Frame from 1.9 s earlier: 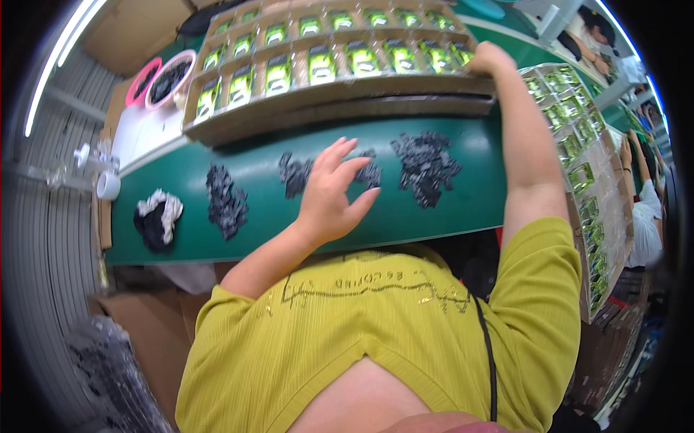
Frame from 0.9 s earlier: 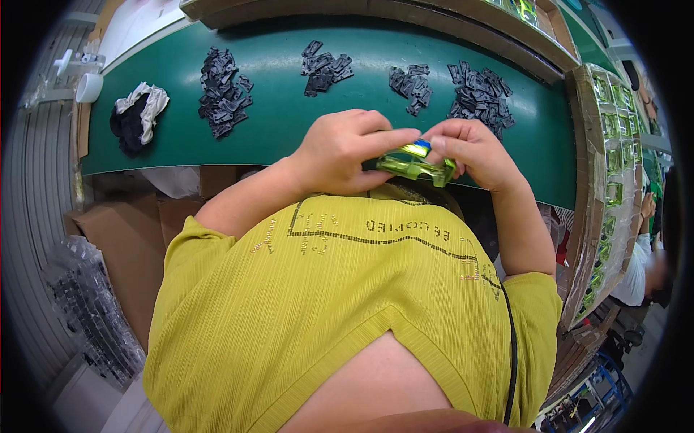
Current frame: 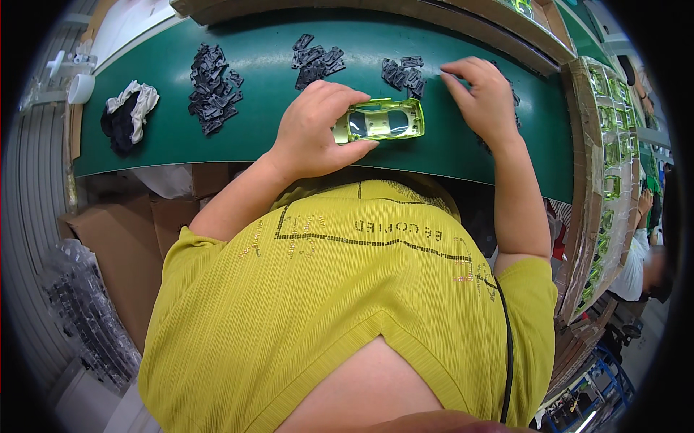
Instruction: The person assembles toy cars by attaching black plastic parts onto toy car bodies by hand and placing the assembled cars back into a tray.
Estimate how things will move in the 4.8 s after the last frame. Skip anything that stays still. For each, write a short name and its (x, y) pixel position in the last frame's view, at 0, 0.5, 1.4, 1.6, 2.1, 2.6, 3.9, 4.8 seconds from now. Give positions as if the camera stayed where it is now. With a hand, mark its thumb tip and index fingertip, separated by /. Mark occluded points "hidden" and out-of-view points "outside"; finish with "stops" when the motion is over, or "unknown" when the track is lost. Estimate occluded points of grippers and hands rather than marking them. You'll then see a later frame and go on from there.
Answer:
green toy car body: (378, 121) (378, 121) (380, 122) (377, 124) (364, 117) (356, 106) (356, 101) (360, 99)
small black plastic part: hidden hidden (406, 102) (378, 109) (362, 103) (362, 86) hidden hidden
left hand: (365, 141)/(365, 99) (354, 123)/(357, 98) (358, 116)/(362, 102) (361, 116)/(365, 102) (359, 111)/(353, 99) (347, 97)/(342, 91) (350, 125)/(340, 77) (337, 120)/(340, 76)
right hand: (448, 78)/(447, 71) (428, 55)/(416, 40) (417, 108)/(412, 97) (392, 113)/(391, 105) (379, 103)/(379, 100) (370, 85)/(375, 80) (339, 32)/(342, 29) (362, 34)/(355, 26)

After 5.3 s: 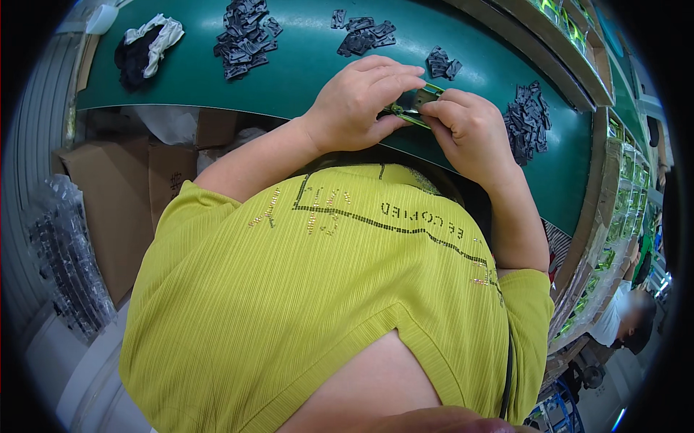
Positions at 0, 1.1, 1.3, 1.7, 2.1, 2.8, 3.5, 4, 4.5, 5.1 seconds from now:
green toy car body: (412, 106) (421, 102) (425, 93) (478, 43) (479, 47) (486, 110) (477, 100) (477, 101) (476, 108) (486, 101)
left hand: (403, 117)/(422, 85) (404, 114)/(407, 110) (408, 109)/(407, 101) (468, 58)/(471, 44) (471, 51)/(476, 33) (489, 50)/(504, 51) (473, 35)/(492, 42) (475, 36)/(493, 41) (477, 53)/(490, 51) (473, 38)/(503, 52)
right hand: (429, 118)/(429, 113) (422, 123)/(428, 117) (433, 120)/(437, 111) (492, 65)/(499, 50) (489, 66)/(493, 49) (499, 71)/(501, 64) (505, 70)/(507, 59) (505, 75)/(508, 67) (492, 78)/(496, 68) (498, 72)/(499, 60)

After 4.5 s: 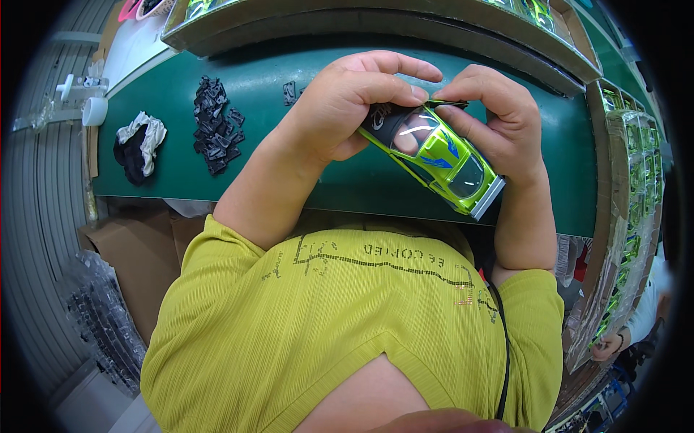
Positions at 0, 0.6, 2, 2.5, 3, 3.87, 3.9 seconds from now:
green toy car body: (432, 155) (439, 145) (428, 70) (415, 58) (410, 87) (599, 34) (593, 32)
left hand: (415, 92)/(436, 77) (400, 80)/(443, 79) (378, 33)/(374, 19) (360, 27)/(357, 17) (395, 37)/(402, 34) (411, 54)/(406, 32) (414, 55)/(411, 36)
right hand: (441, 113)/(442, 100) (449, 102)/(444, 87) (425, 92)/(419, 124) (428, 92)/(412, 116) (405, 117)/(414, 43) (589, 44)/(597, 39) (590, 40)/(598, 36)

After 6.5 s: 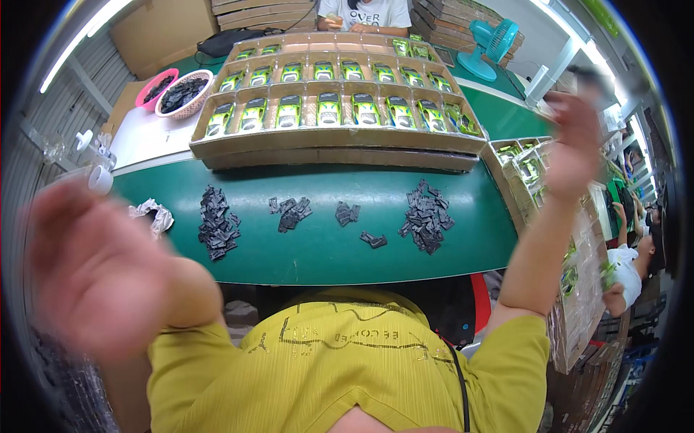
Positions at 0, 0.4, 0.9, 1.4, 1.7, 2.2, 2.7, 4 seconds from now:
green toy car body: (432, 116) (427, 113) (415, 169) (349, 261) (342, 257) (348, 256) (347, 257) (331, 257)
small black plastic part: (378, 242) (378, 242) (378, 242) (390, 237) (389, 235) (383, 232) (357, 241) (333, 245)
left hand: (129, 264)/(139, 176) (346, 260)/(343, 259) (346, 246)/(350, 227) (332, 278)/(334, 246) (332, 272)/(326, 243) (325, 253)/(325, 240) stops
right hand: (547, 115)/(539, 95) (426, 122)/(439, 115) (435, 164)/(422, 160) (386, 244)/(388, 232) (392, 240)/(396, 235) (387, 235)/(378, 216) (362, 241)/(358, 236) (346, 247)/(345, 244)

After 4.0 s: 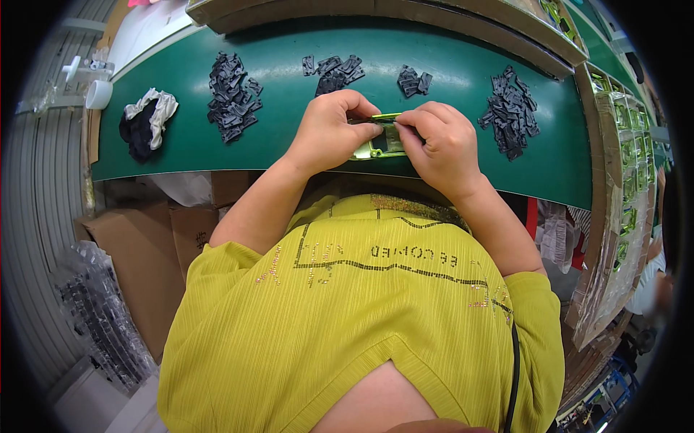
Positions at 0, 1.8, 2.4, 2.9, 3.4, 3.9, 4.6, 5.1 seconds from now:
green toy car body: (382, 137) (410, 129) (409, 132) (398, 124) (403, 138) (402, 123) stops
small black plastic part: (308, 65) (308, 65) (308, 65) (308, 65) (308, 65) (308, 65) (319, 38) (426, 136)
left hand: (378, 129)/(373, 119) (382, 119)/(382, 113) (379, 121)/(377, 112) (382, 110)/(381, 101) (388, 125)/(384, 118) (387, 148)/(379, 102) (387, 149)/(383, 106) (384, 143)/(396, 102)

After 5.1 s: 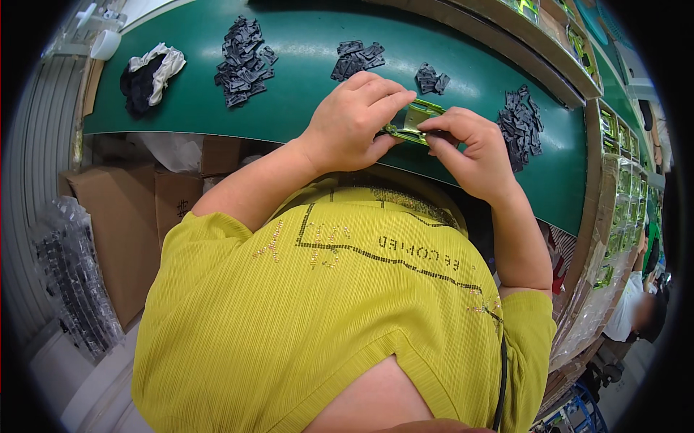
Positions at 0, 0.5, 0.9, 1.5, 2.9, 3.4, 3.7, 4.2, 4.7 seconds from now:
green toy car body: (414, 122) (416, 122) (428, 118) (411, 122) (413, 125) (418, 118) (431, 121) (425, 169) (425, 182)
small black plastic part: (437, 134) (428, 114) (428, 120) (407, 128) hidden hidden hidden hidden hidden
left hand: (392, 134)/(412, 96) (412, 121)/(412, 104) (411, 118)/(410, 110) (393, 137)/(414, 98) (398, 139)/(398, 135) (407, 137)/(408, 125) (420, 136)/(427, 112) (425, 113)/(438, 112) (421, 116)/(436, 120)
right hand: (433, 136)/(426, 126) (429, 123)/(421, 115) (430, 123)/(427, 107) (423, 132)/(423, 127) (418, 147)/(424, 141) (431, 143)/(431, 131) (449, 135)/(449, 121) (438, 136)/(442, 126) (444, 143)/(443, 132)

